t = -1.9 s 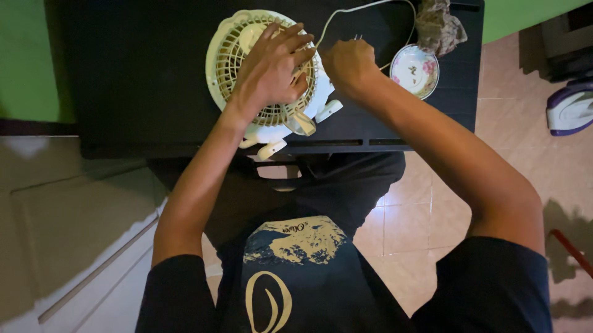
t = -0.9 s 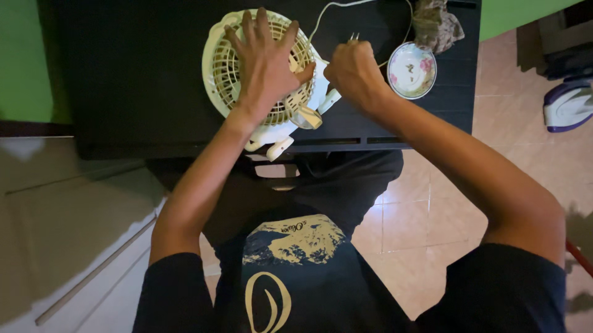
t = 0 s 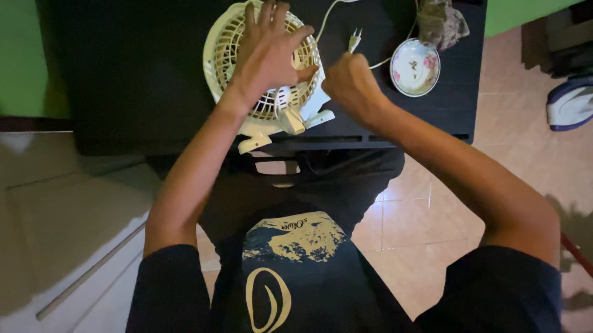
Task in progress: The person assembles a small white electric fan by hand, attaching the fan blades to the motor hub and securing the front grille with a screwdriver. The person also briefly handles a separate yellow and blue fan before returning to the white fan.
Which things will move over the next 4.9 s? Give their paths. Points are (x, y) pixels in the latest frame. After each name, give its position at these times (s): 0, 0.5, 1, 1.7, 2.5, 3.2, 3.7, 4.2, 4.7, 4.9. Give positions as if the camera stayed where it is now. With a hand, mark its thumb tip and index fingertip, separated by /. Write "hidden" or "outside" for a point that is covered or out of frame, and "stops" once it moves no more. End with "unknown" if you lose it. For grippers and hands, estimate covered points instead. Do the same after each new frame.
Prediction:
thin metal screwdriver: hidden hidden hidden hidden (327, 82) (338, 73) (336, 74) (372, 89) (362, 81) (362, 81)
right hand: (344, 88)/(347, 91) (344, 83)/(346, 84) (331, 96)/(331, 91) (345, 86)/(347, 88) (340, 94)/(344, 93) (334, 87)/(341, 85) (335, 87)/(336, 84) (383, 92)/(382, 83) (378, 80)/(371, 75) (377, 79)/(370, 73)

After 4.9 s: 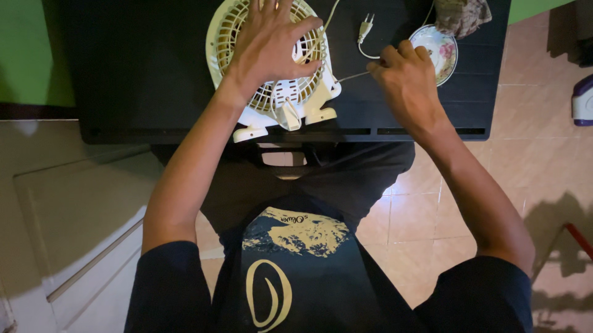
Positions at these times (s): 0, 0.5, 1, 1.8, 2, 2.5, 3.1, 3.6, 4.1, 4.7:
thin metal screwdriver: (366, 73) (351, 76) (341, 81) hidden hidden hidden hidden hidden hidden hidden
right hand: (382, 70)/(375, 64) (364, 79)/(363, 72) (360, 84)/(365, 85) (351, 84)/(353, 85) (347, 79)/(351, 80) (346, 89)/(345, 90) (342, 87)/(343, 88) (352, 87)/(349, 86) (352, 80)/(351, 78) (358, 87)/(355, 85)

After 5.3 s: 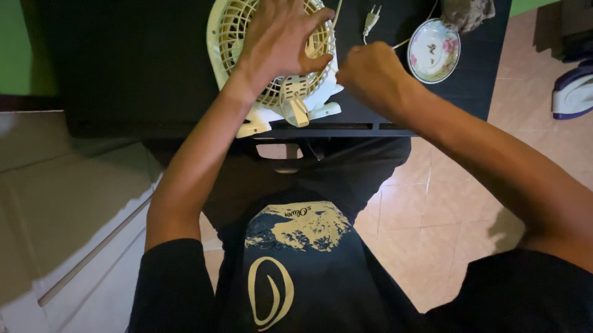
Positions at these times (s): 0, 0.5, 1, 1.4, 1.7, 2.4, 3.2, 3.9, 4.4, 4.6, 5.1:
right hand: (353, 83)/(354, 84) (363, 85)/(363, 88) (364, 72)/(363, 68) (362, 86)/(362, 89) (345, 77)/(342, 68) (364, 87)/(367, 87) (367, 90)/(369, 89) (375, 91)/(374, 94) (370, 83)/(371, 79) (386, 85)/(390, 85) (360, 82)/(368, 74)

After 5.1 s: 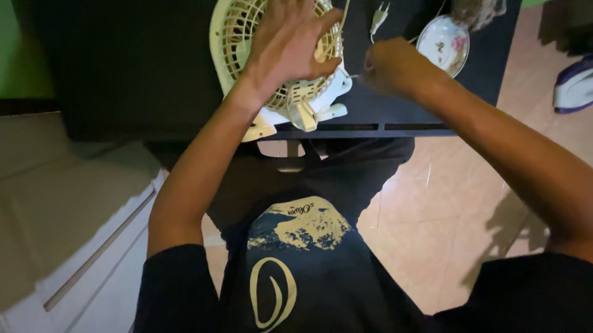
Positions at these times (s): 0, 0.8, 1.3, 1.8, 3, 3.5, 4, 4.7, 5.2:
right hand: (364, 79)/(372, 71) (372, 84)/(377, 76) (375, 88)/(374, 87) (380, 88)/(381, 88) (390, 85)/(390, 80) (363, 76)/(372, 74) (382, 78)/(383, 73) (377, 97)/(379, 94) (368, 82)/(373, 82)

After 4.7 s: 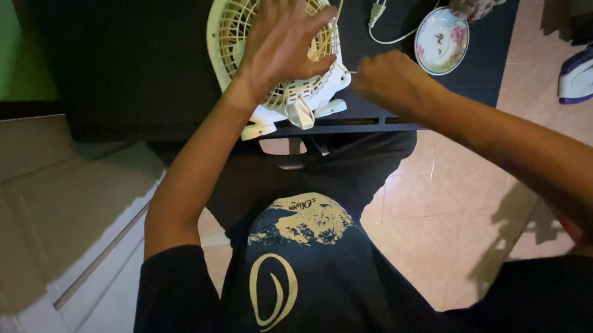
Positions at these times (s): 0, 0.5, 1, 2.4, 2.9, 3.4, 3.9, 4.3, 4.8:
thin metal screwdriver: (356, 72) (356, 73) (363, 71) (357, 72) (365, 79) (360, 75) (368, 79) stops
right hand: (375, 91)/(377, 88) (365, 76)/(370, 77) (389, 78)/(393, 75) (386, 74)/(386, 75) (376, 88)/(382, 84) (390, 89)/(386, 80) (371, 90)/(372, 76) (388, 76)/(392, 76) (372, 75)/(370, 76)

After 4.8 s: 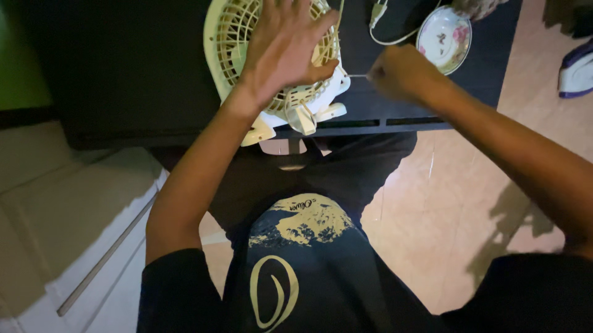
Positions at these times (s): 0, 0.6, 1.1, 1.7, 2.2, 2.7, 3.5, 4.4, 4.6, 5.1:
small white electric fan: (272, 56) (277, 53) (272, 48) (284, 35) stops
thin metal screwdriver: (367, 76) (369, 73) (346, 38) (251, 101) hidden hidden hidden hidden (254, 104) (263, 103)
left hand: (333, 60)/(330, 11) (338, 61)/(340, 6) (232, 112)/(222, 97) (253, 106)/(243, 87) (254, 106)/(247, 90) (257, 107)/(248, 90) (262, 109)/(251, 91) (258, 108)/(256, 93) (263, 111)/(257, 96) (267, 110)/(257, 98)
right hand: (373, 76)/(370, 77) (373, 72)/(383, 75) (371, 58)/(357, 40) (273, 107)/(270, 102) (266, 121)/(263, 115) (261, 109)/(254, 99) (265, 113)/(262, 104) (263, 117)/(261, 112) (280, 118)/(283, 120) (273, 110)/(276, 104)

